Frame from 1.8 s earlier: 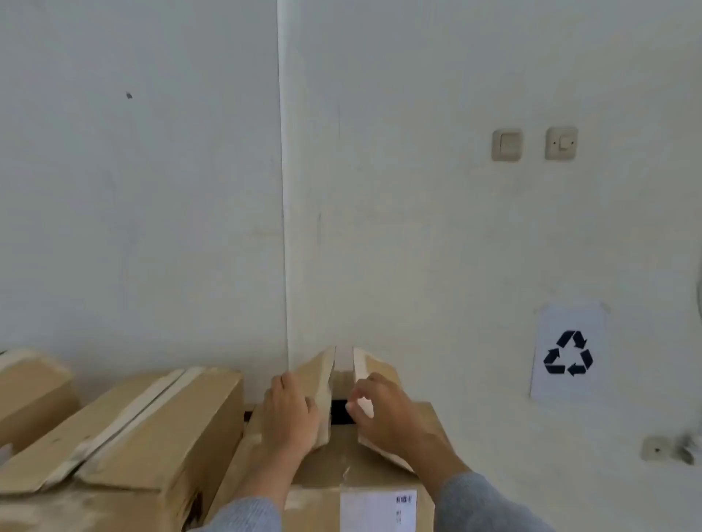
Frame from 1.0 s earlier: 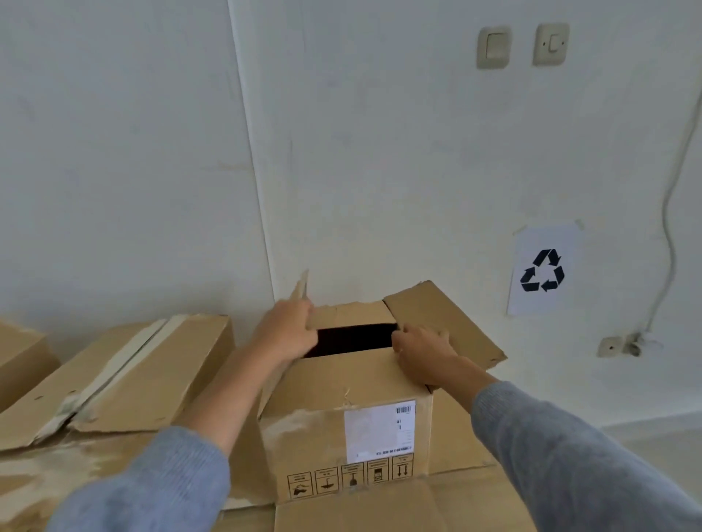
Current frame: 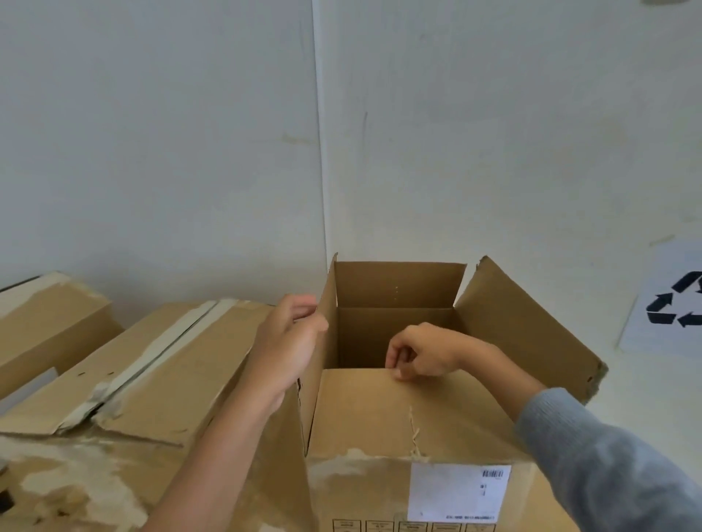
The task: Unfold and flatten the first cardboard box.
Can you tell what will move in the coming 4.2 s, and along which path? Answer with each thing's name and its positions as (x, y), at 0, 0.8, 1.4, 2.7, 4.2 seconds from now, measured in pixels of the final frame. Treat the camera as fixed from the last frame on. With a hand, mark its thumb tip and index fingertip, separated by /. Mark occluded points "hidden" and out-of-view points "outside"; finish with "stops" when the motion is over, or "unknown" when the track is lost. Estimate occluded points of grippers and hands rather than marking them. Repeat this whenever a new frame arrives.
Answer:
brown cardboard box with white labels: (417, 422) (392, 402) (428, 346) (436, 454) (457, 506)
left hand: (321, 313)/(322, 294) (356, 335)/(332, 303) (331, 225)/(327, 195) (363, 418)/(350, 376) (403, 445)/(385, 413)
right hand: (391, 371)/(384, 369) (428, 255)/(423, 245) (469, 251)/(458, 230) (447, 464)/(455, 435) (487, 447)/(496, 415)

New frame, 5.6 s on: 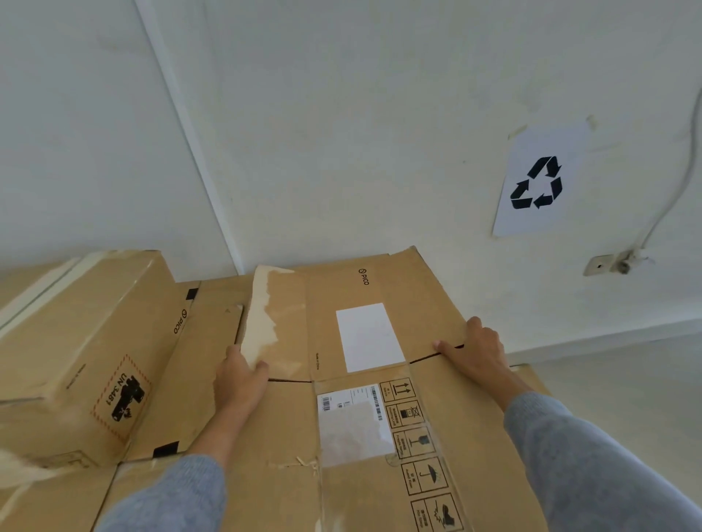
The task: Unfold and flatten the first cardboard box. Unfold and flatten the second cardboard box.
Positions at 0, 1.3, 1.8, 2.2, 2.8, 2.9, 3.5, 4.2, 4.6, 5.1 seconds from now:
brown cardboard box with white labels: (367, 378) (593, 374) (545, 442) (534, 457) (529, 453) (526, 451) (515, 413) (515, 413) (515, 413) hidden
left hand: (262, 363)/(243, 352) (526, 347)/(505, 331) (495, 430)/(486, 416) (482, 449)/(469, 437) (487, 453)/(469, 451) (486, 454)/(468, 451) (497, 439)/(482, 437) (559, 263)/(544, 273) (469, 293)/(452, 303) (52, 318)/(68, 323)
right hand: (435, 340)/(466, 335) (683, 334)/(671, 319) (605, 426)/(594, 410) (591, 469)/(592, 436) (583, 467)/(597, 452) (583, 467)/(596, 452) (593, 447)/(591, 433) (645, 265)/(634, 260) (603, 284)/(585, 280) (246, 306)/(248, 298)

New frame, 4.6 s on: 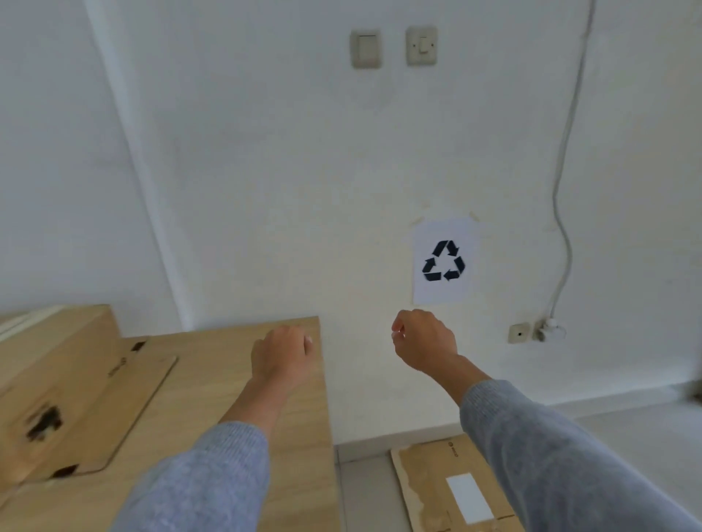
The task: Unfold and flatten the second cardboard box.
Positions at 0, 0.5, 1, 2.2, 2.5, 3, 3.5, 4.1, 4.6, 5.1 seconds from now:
cardboard box with UN 3481 mark and torn tape: (55, 395) (55, 395) (86, 407) (135, 411) (143, 403) (146, 394) (128, 354) (101, 312) (180, 329) (202, 390)
left hand: (304, 332)/(300, 341) outside/(3, 345) outside outside outside outside outside outside outside outside
right hand: (399, 327)/(396, 325) (129, 333)/(136, 329) outside/(9, 353) (29, 348)/(33, 348) (22, 314)/(45, 283) outside outside outside outside (18, 332)/(34, 316)

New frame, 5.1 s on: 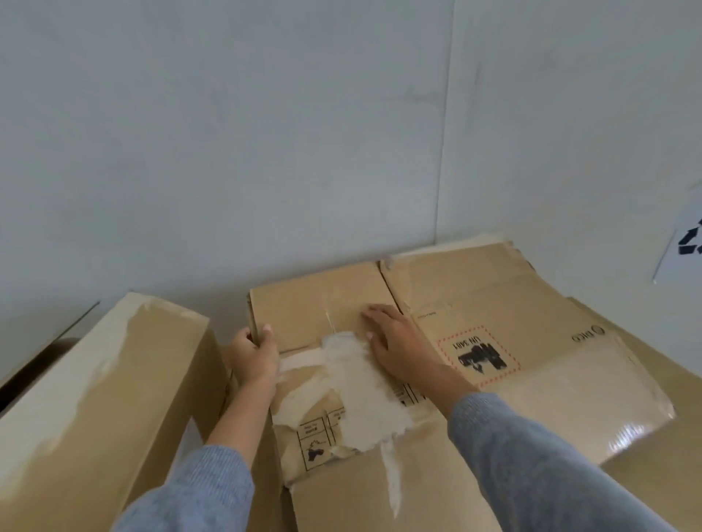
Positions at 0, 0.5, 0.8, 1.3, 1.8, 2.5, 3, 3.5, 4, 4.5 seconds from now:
cardboard box with UN 3481 mark and torn tape: (422, 378) (414, 431) (444, 455) (508, 511) (534, 496) (538, 487) (546, 486) (571, 507) outside outside
left hand: (264, 324)/(269, 335) (280, 397)/(258, 392) (336, 411)/(325, 383) (386, 438)/(378, 435) (442, 463)/(428, 462) (442, 443)/(406, 417) (423, 461)/(380, 475) (410, 455)/(389, 446) (488, 405)/(462, 394) outside
right hand: (370, 330)/(365, 307) (390, 400)/(393, 373) (427, 432)/(420, 393) (491, 494)/(455, 446) (532, 450)/(509, 417) (569, 435)/(567, 401) (592, 431)/(631, 424) (620, 423)/(636, 412) outside outside

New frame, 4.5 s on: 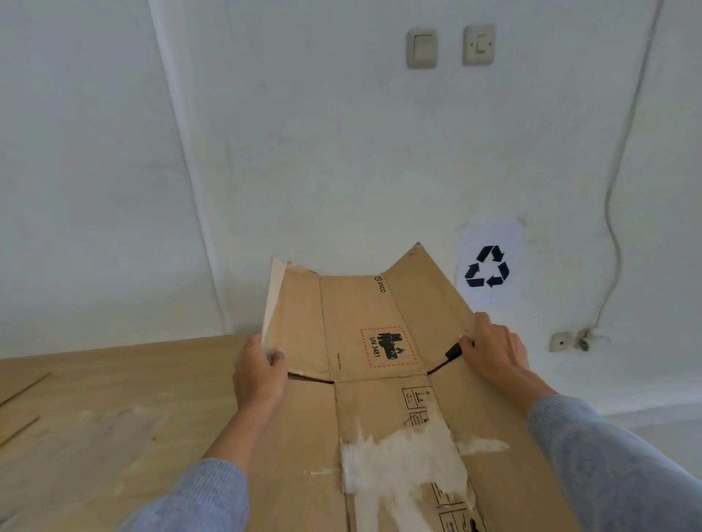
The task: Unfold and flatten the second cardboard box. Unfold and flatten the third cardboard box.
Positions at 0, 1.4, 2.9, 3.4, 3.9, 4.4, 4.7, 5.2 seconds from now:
cardboard box with UN 3481 mark and torn tape: (382, 395) (557, 491) outside (504, 492) (504, 492) (504, 492) hidden hidden
left hand: (275, 351)/(268, 345) (470, 464)/(460, 454) outside (482, 501)/(472, 496) (457, 354)/(451, 356) (323, 339)/(321, 345) (159, 351)/(165, 358) outside
right hand: (467, 332)/(477, 330) (582, 469)/(574, 454) outside (565, 495)/(564, 479) (533, 354)/(529, 351) (426, 328)/(421, 326) (276, 338)/(274, 336) (79, 330)/(81, 333)

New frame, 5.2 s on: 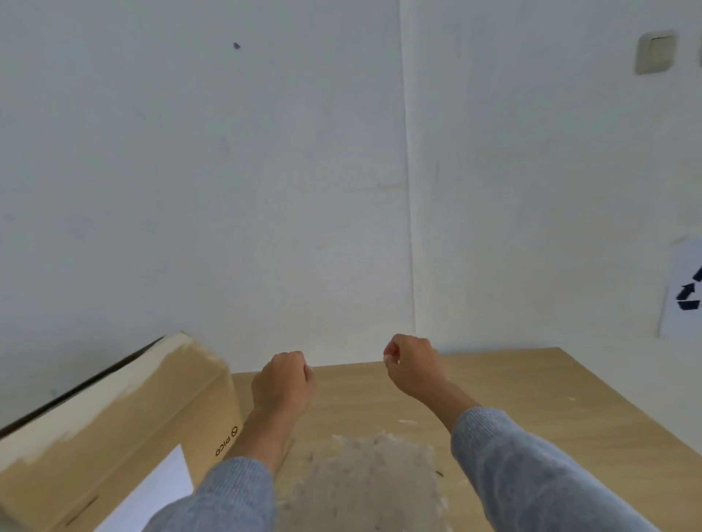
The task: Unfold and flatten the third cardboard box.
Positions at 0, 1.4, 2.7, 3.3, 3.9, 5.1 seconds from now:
brown cardboard box with white labels: (126, 450) (187, 454) (248, 456) (263, 409) (259, 359) (341, 460)
left hand: (300, 359)/(301, 368) (74, 334)/(109, 311) (91, 343)/(96, 360) (91, 287)/(127, 303) (113, 259)/(108, 244) (187, 386)/(187, 385)
right hand: (390, 353)/(386, 356) (148, 371)/(160, 351) (154, 402)/(168, 383) (186, 322)/(190, 298) (194, 273)/(195, 243) (246, 412)/(252, 396)

